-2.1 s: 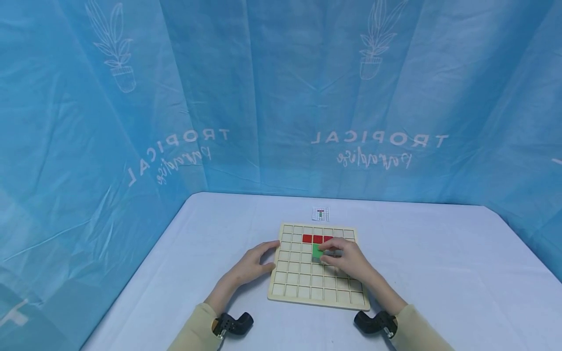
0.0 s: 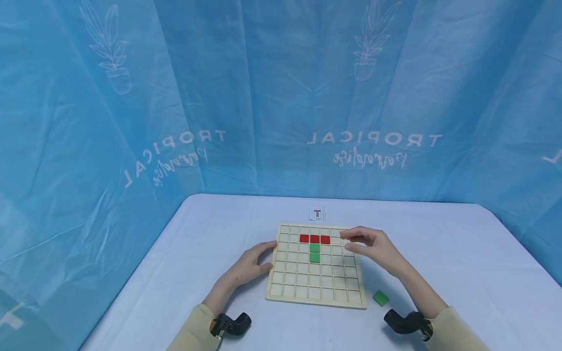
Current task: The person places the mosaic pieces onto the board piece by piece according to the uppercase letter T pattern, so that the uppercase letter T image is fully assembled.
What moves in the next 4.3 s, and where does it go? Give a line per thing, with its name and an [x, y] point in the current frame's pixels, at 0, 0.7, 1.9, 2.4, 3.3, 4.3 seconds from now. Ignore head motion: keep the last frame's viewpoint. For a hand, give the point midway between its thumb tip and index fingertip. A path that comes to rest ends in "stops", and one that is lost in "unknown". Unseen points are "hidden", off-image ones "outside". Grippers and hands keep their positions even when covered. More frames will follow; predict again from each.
green square mosaic tile: [380, 297] [380, 297] [380, 299] [379, 298] [377, 257] [316, 249]
right hand: [336, 239] [377, 273] [375, 293] [374, 293] [372, 255] [314, 247]

